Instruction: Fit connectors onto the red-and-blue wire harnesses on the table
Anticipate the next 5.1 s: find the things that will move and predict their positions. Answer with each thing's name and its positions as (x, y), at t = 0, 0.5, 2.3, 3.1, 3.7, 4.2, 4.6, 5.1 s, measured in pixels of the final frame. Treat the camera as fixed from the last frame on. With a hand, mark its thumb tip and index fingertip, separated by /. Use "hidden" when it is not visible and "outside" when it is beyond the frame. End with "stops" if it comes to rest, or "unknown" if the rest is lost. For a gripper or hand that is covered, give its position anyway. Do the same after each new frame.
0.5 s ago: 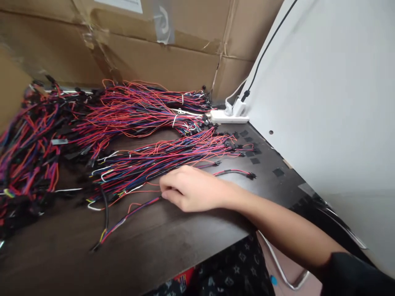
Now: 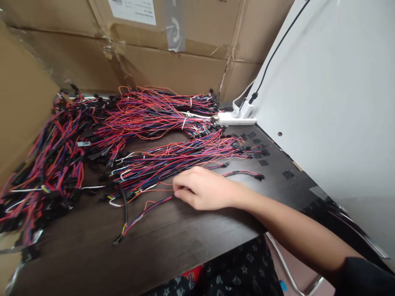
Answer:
red-and-blue wire harness: (173, 197) (167, 193) (179, 208) (83, 146) (86, 113) (37, 144) (41, 150) hidden
right hand: (177, 192)/(181, 198) (172, 190)/(176, 199) (189, 156)/(180, 146) (182, 168)/(175, 162) (182, 170)/(177, 170) (181, 171)/(178, 172) (182, 172)/(178, 175) (182, 169)/(173, 167)

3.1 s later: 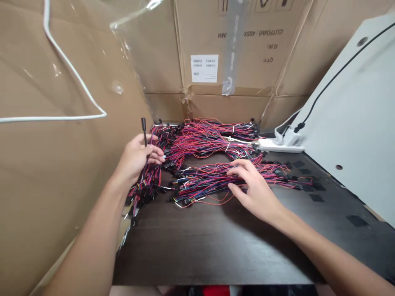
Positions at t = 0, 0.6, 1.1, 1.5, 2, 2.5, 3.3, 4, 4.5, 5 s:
red-and-blue wire harness: (172, 156) (182, 138) (150, 152) (149, 156) hidden hidden hidden hidden hidden hidden
red-and-blue wire harness: hidden hidden hidden hidden hidden (214, 166) (194, 158) (196, 146) (217, 121) (361, 141)
left hand: (156, 146)/(157, 139) (155, 115)/(163, 124) (139, 137)/(155, 135) (149, 138)/(157, 131) (198, 171)/(199, 173) (196, 159)/(198, 164) (153, 129)/(152, 152) (159, 133)/(162, 145) (213, 128)/(207, 140) (278, 136)/(283, 168)
right hand: (232, 182)/(227, 177) (231, 184)/(228, 183) (231, 185)/(228, 185) (231, 186)/(228, 188) (230, 184)/(223, 181) (234, 175)/(229, 173) (244, 165)/(241, 167) (246, 169)/(242, 157) (248, 162)/(249, 152) (345, 126)/(325, 149)

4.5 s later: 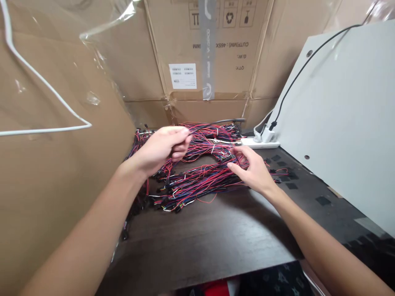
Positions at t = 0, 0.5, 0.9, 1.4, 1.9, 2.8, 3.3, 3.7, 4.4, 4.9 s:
red-and-blue wire harness: (196, 129) (312, 137) (343, 142) (246, 190) (248, 214) (216, 209) (196, 241) (201, 236) (191, 234) (194, 232)
left hand: (194, 136)/(188, 148) (247, 139)/(257, 165) (226, 181)/(228, 179) (217, 166)/(217, 169) (248, 220)/(239, 211) (212, 206)/(214, 207) (269, 228)/(267, 231) (273, 223)/(267, 220) (256, 211)/(259, 224) (261, 215)/(257, 222)
right hand: (230, 163)/(231, 154) (299, 126)/(289, 145) (325, 129)/(311, 154) (255, 186)/(261, 193) (258, 201)/(258, 204) (273, 214)/(270, 216) (269, 221)/(267, 223) (272, 218)/(268, 221) (265, 212)/(264, 216) (265, 217)/(267, 223)

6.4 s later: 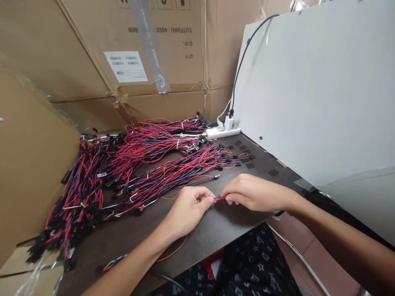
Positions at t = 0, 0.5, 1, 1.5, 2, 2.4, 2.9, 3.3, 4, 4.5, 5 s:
red-and-blue wire harness: (179, 220) (173, 229) (175, 232) (180, 231) (189, 239) (187, 230) (185, 226) (182, 230) (176, 232) stops
small black tape piece: hidden hidden hidden hidden hidden (273, 174) (275, 171) (228, 197) (217, 186) (213, 179) (211, 182)
left hand: (215, 200)/(216, 208) (213, 202)/(215, 209) (218, 209)/(217, 215) (227, 210)/(222, 214) (236, 223)/(230, 231) (227, 215)/(224, 223) (224, 208)/(221, 215) (224, 209)/(221, 216) (216, 209)/(216, 212) (220, 210)/(215, 211) (219, 215)/(217, 216)
right hand: (227, 197)/(227, 206) (218, 199)/(218, 206) (221, 204)/(221, 211) (224, 206)/(227, 214) (235, 226)/(237, 229) (273, 171)/(269, 170) (277, 171)/(275, 175) (232, 211)/(236, 211) (227, 204)/(223, 187) (223, 204)/(217, 181) (226, 208)/(216, 184)

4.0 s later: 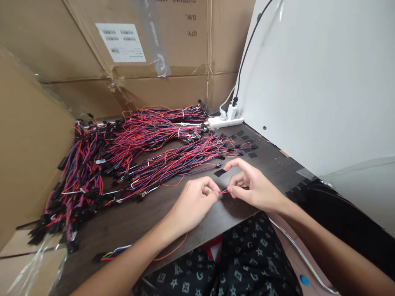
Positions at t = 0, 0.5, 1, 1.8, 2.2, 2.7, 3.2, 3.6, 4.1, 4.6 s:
small black tape piece: (220, 173) (216, 165) (214, 168) (212, 166) (211, 169) (208, 167) (207, 165) (208, 167) (217, 177) (215, 185)
left hand: (219, 194)/(219, 197) (223, 195)/(218, 196) (222, 200)/(219, 201) (221, 200)/(213, 198) (228, 196)/(220, 198) (218, 190)/(219, 197) (215, 189)/(214, 195) (216, 187)/(213, 194) stops
right hand: (230, 190)/(226, 174) (227, 189)/(220, 167) (229, 193)/(219, 171) (229, 190)/(216, 168) (230, 189)/(214, 170) (227, 187)/(212, 170) (224, 185)/(210, 168) (227, 185)/(212, 168) (229, 185)/(222, 182) (216, 188)/(220, 184)

